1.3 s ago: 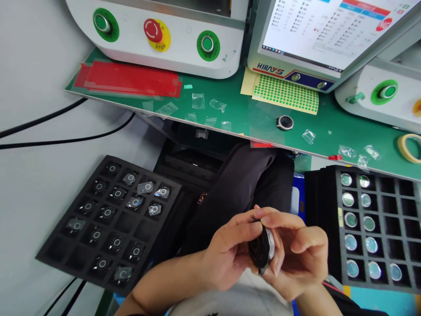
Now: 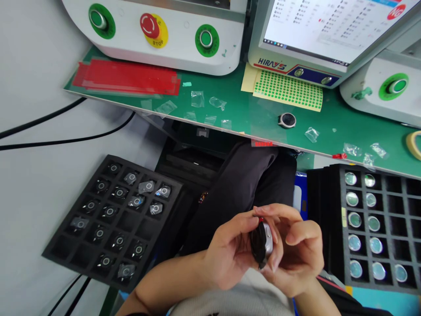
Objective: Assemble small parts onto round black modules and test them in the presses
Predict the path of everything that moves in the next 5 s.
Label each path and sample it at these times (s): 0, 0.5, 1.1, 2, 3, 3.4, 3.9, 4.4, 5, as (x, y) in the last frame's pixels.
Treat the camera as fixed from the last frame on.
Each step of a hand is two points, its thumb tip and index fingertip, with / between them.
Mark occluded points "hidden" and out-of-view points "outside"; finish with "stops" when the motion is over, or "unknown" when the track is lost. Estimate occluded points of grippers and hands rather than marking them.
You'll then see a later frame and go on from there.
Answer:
round black watch module with silver rim: (262, 243) (257, 226) (270, 203) (306, 112) (302, 115) stops
round black watch module with silver rim: (287, 119) (287, 119) (287, 119) (287, 103) (278, 108) (278, 108) (278, 108) (278, 108) (282, 107)
round black watch module with silver rim: hidden hidden hidden outside hidden hidden hidden outside (353, 126)
left hand: (258, 215)/(274, 242) (265, 205)/(269, 228) (267, 174)/(281, 190) (287, 109)/(294, 99) outside unknown
right hand: (259, 259)/(288, 243) (260, 247)/(285, 233) (279, 216)/(310, 210) (307, 117)/(308, 104) (384, 125)/(383, 137) outside unknown

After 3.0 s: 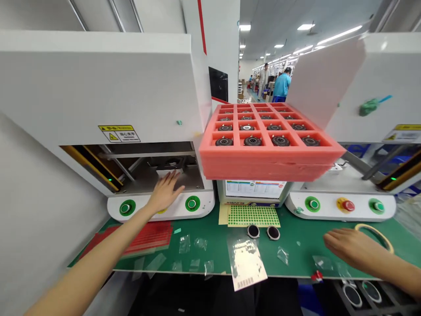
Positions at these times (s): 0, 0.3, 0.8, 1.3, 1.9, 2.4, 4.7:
round black watch module with silver rim: (253, 231) (253, 231) (253, 231) (253, 231) (255, 230) (225, 213) hidden
round black watch module with silver rim: hidden hidden hidden (351, 168) (314, 236) stops
right hand: (325, 244)/(332, 258) (343, 183)/(346, 191) unknown

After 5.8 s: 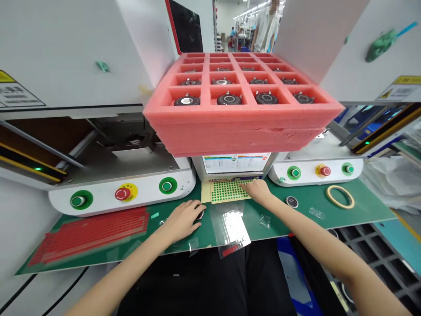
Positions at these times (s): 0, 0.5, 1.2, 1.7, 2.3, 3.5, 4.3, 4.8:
round black watch module with silver rim: (199, 214) (208, 220) outside outside outside outside outside outside
left hand: (200, 221)/(207, 211) (205, 216)/(212, 212) outside outside outside outside outside outside

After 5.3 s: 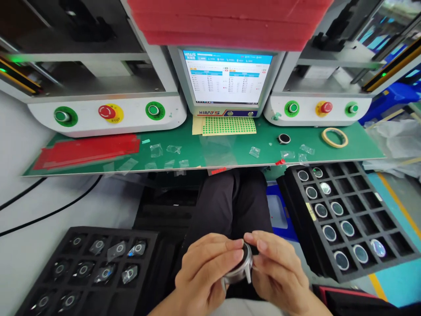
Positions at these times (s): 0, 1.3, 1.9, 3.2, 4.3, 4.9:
round black watch module with silver rim: (238, 263) (215, 210) (215, 233) (371, 214) (367, 224) (367, 224)
round black watch module with silver rim: (284, 138) (284, 138) (284, 138) (284, 138) (284, 138) (254, 190)
left hand: (230, 266)/(244, 252) (209, 194)/(230, 204) (222, 205)/(230, 238) (239, 190)/(233, 191) (238, 190)/(234, 194) (244, 205)/(254, 207)
right hand: (256, 258)/(248, 265) (246, 185)/(238, 178) (232, 259)/(221, 253) (368, 215)/(386, 213) (285, 142)/(299, 129) (259, 193)/(271, 163)

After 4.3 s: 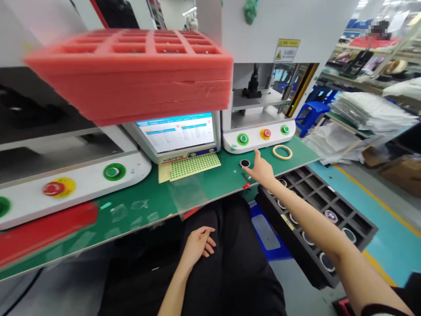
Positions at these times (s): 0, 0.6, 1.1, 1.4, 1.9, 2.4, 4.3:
round black watch module with silver rim: (245, 163) (221, 224) (212, 285) (213, 302) (217, 309) (217, 305) hidden
left hand: (215, 226)/(214, 230) (213, 244)/(228, 240) (210, 290)/(209, 283) (208, 313)/(206, 300) outside/(209, 307) (208, 315)/(210, 303) unknown
right hand: (245, 167)/(252, 153) (223, 227)/(229, 194) (232, 281)/(236, 254) (233, 297)/(235, 272) (234, 306)/(229, 289) (237, 301)/(237, 279) unknown

